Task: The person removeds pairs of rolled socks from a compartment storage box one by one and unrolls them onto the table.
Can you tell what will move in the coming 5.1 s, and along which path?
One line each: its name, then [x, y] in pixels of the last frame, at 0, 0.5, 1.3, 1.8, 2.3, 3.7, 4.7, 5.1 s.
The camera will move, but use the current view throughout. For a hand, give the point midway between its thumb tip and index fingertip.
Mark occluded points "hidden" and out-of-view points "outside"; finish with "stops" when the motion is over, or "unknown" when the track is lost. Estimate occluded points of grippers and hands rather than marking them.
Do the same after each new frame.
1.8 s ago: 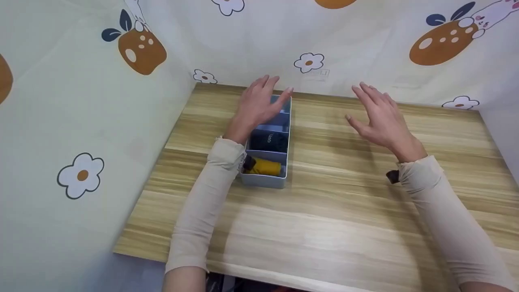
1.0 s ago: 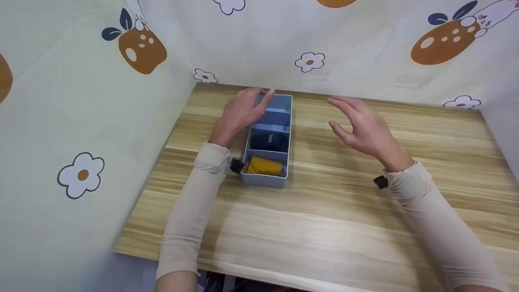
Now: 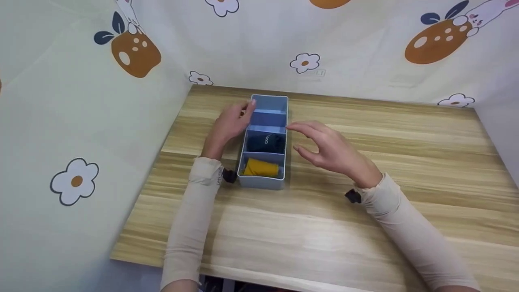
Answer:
yellow sock with striped cuff: [262, 168] [262, 168] [262, 168] [261, 168] [260, 167] [261, 168] [268, 156] [280, 149]
yellow sock with striped cuff: [262, 168] [262, 168] [262, 168] [261, 168] [260, 167] [261, 168] [268, 156] [280, 149]
right hand: [288, 140] [274, 162] [266, 171] [264, 172] [266, 173] [265, 172] [271, 156] [284, 150]

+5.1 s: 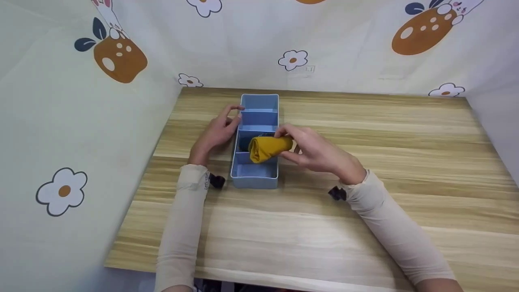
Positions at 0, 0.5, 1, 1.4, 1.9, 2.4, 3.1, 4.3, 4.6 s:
yellow sock with striped cuff: [269, 148] [283, 141] [295, 137] [304, 133] [318, 145] [316, 152] [318, 160] stops
yellow sock with striped cuff: [269, 148] [283, 141] [295, 137] [304, 133] [318, 145] [316, 152] [316, 162] stops
left hand: [239, 114] [239, 114] [239, 115] [239, 114] [239, 114] [251, 111] [312, 159] [309, 151] [312, 154]
right hand: [275, 149] [288, 144] [300, 141] [309, 138] [321, 149] [319, 154] [318, 163] [320, 157] [320, 156]

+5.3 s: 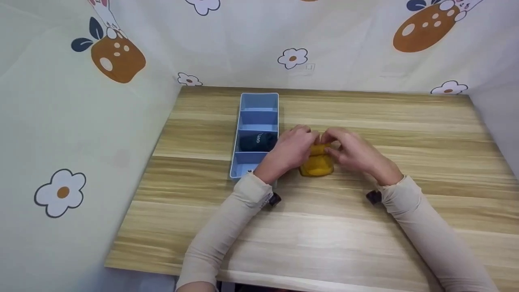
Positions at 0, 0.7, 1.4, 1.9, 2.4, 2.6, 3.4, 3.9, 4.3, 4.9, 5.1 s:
yellow sock with striped cuff: [314, 162] [313, 161] [311, 160] [309, 159] [310, 159] [310, 158] [307, 155] stops
left hand: [311, 147] [309, 145] [313, 146] [308, 143] [307, 135] [305, 131] [304, 131] [307, 129] [307, 127] [305, 119] [306, 119]
right hand: [320, 149] [321, 146] [321, 145] [321, 139] [319, 138] [318, 135] [319, 128] [320, 131] [320, 128] stops

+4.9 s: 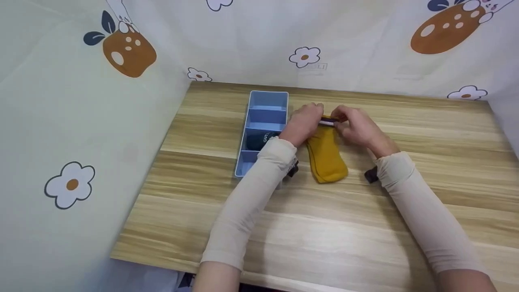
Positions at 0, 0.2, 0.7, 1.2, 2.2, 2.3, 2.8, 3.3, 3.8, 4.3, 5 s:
left hand: [314, 119] [315, 120] [316, 121] [313, 123] [315, 117] [316, 118] [320, 127] [312, 135] [311, 138] [308, 139] [308, 146]
right hand: [331, 123] [330, 126] [330, 123] [328, 120] [331, 111] [332, 112] [332, 120] [332, 128] [329, 136] [331, 136] [341, 133]

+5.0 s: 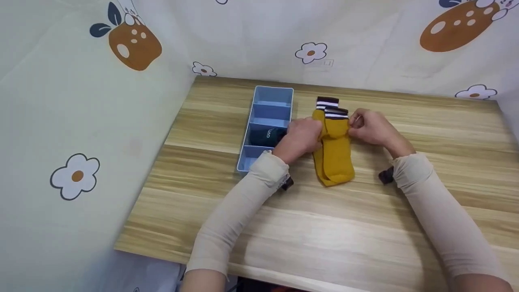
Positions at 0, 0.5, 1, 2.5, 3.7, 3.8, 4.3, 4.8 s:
yellow sock with striped cuff: [337, 147] [337, 146] [342, 146] [353, 146] [355, 148] [356, 149] [361, 156] [358, 155]
yellow sock with striped cuff: [319, 152] [320, 150] [322, 146] [327, 144] stops
left hand: [312, 143] [318, 149] [317, 152] [315, 161] [315, 160] [315, 159] stops
right hand: [346, 131] [344, 124] [347, 123] [359, 152] [342, 127] [341, 128] stops

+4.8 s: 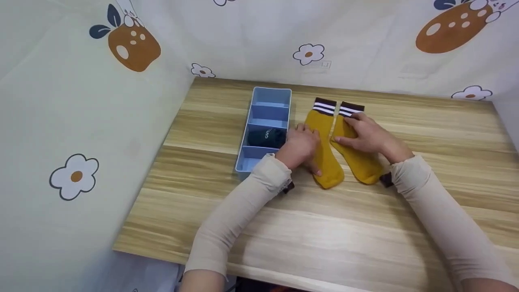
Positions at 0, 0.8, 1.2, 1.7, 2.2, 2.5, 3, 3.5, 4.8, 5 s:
yellow sock with striped cuff: [355, 154] [349, 136] stops
yellow sock with striped cuff: [323, 144] [313, 152] stops
left hand: [315, 156] [282, 115] [259, 109] [250, 113] stops
right hand: [337, 130] [333, 122] [314, 126] [291, 133] [273, 136] [269, 137] [266, 144] [266, 146] [263, 142] [265, 141]

